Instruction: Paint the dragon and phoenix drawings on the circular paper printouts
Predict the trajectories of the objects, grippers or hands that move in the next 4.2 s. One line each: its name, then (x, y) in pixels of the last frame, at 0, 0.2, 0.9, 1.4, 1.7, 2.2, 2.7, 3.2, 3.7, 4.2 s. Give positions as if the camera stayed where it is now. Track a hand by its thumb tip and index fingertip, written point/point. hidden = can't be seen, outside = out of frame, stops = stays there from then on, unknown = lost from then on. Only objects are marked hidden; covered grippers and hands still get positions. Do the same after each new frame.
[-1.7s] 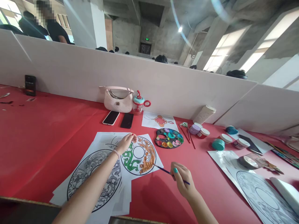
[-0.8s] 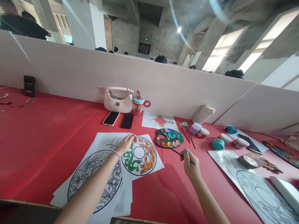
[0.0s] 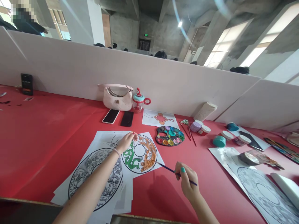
blue paintbrush: (176, 173) (174, 175) (174, 173) (172, 166) (172, 166) (172, 172) (183, 154) (178, 152) (173, 173) (175, 175)
right hand: (181, 167)/(178, 178) (179, 169)/(177, 180) (178, 165)/(175, 176) (176, 163)/(174, 173) (177, 162)/(175, 172) (176, 165)/(173, 177) (188, 150)/(183, 158) (182, 149)/(181, 157) (179, 164)/(174, 176) (178, 166)/(174, 178)

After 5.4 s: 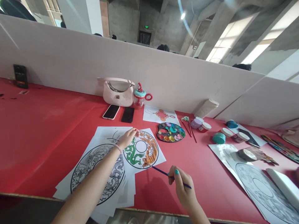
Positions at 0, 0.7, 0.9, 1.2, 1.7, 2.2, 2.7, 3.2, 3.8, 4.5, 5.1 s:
blue paintbrush: (170, 176) (169, 177) (180, 166) (181, 150) (176, 165) (169, 173) (169, 173) (168, 173) (165, 173) (166, 175) (168, 175)
right hand: (176, 169)/(172, 181) (173, 172)/(170, 183) (181, 163)/(178, 168) (181, 149)/(183, 154) (179, 160)/(177, 169) (172, 167)/(171, 177) (172, 167)/(171, 178) (170, 166)/(169, 177) (168, 166)/(167, 177) (168, 168)/(168, 180) (171, 168)/(170, 181)

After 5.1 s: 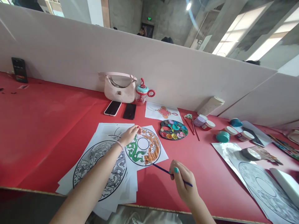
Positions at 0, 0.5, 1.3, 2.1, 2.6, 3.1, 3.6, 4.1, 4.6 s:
blue paintbrush: (171, 174) (172, 179) (196, 152) (177, 149) (175, 149) (175, 150) stops
green and orange painted printout: (143, 145) (143, 145) (143, 145) (143, 145) (143, 145) (142, 145) (142, 145) (142, 146) (144, 152)
left hand: (139, 127)/(141, 131) (138, 127)/(141, 131) (123, 119)/(126, 121) (135, 126)/(135, 126) (141, 131)/(139, 127) (142, 126)/(141, 124) (142, 126)/(140, 125) (142, 129)/(140, 127) (143, 131)/(141, 130)
right hand: (174, 167)/(174, 180) (176, 172)/(174, 183) (192, 170)/(191, 163) (172, 164)/(168, 162) stops

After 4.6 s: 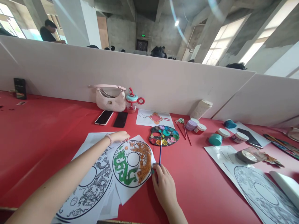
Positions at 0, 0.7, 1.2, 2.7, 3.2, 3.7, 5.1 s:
blue paintbrush: (160, 156) (160, 156) (164, 156) hidden (165, 162) (164, 161) (161, 159)
green and orange painted printout: (133, 161) (127, 168) (126, 164) (152, 117) stops
paint palette: (164, 136) (164, 136) (164, 136) (164, 136) (164, 135) (167, 135) (156, 130)
left hand: (132, 138)/(131, 137) (122, 146)/(122, 148) (118, 145)/(118, 145) (149, 115)/(147, 112) (155, 144)/(155, 128) (157, 144)/(157, 131) (104, 160)/(116, 148)

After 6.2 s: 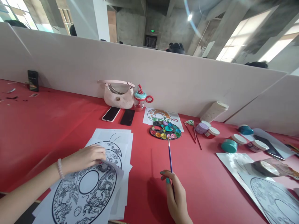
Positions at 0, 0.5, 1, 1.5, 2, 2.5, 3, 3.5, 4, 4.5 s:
blue paintbrush: (171, 162) (170, 162) (148, 175) (134, 153) (131, 149) (130, 148) (130, 149) (132, 144) (131, 144) (126, 139)
uncolored dragon and phoenix printout: (88, 183) (84, 195) (78, 198) (85, 184) (92, 171) (92, 170) (91, 170) (82, 171) (92, 170) (86, 168)
uncolored dragon and phoenix printout: hidden hidden hidden hidden hidden hidden hidden (109, 181) (114, 177) (119, 172)
left hand: (101, 159)/(102, 166) (92, 170)/(100, 176) (96, 165)/(98, 166) (103, 162)/(109, 158) (113, 141)/(115, 136) (114, 140)/(115, 138) (112, 141)/(111, 143) (103, 144)/(101, 147) (111, 147)/(114, 144) (106, 136)/(108, 137)
right hand: (168, 179)/(162, 176) (168, 179)/(162, 177) (135, 196)/(139, 179) (118, 184)/(123, 168) (118, 175)/(121, 163) (119, 174)/(121, 165) (118, 173)/(122, 165) (118, 173)/(123, 167) (124, 168)/(124, 166) (123, 160)/(121, 162)

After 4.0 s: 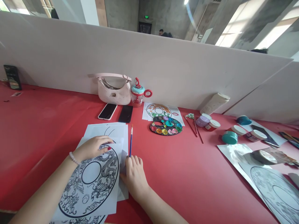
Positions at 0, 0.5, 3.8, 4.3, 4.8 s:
blue paintbrush: (131, 142) (125, 138) hidden hidden (256, 141)
uncolored dragon and phoenix printout: (91, 174) (84, 174) (91, 168) stops
uncolored dragon and phoenix printout: (115, 179) (120, 174) (154, 163) stops
left hand: (110, 148)/(113, 144) (103, 137)/(105, 138) (139, 173)/(146, 159) stops
right hand: (126, 169)/(125, 167) (124, 161)/(122, 163) unknown

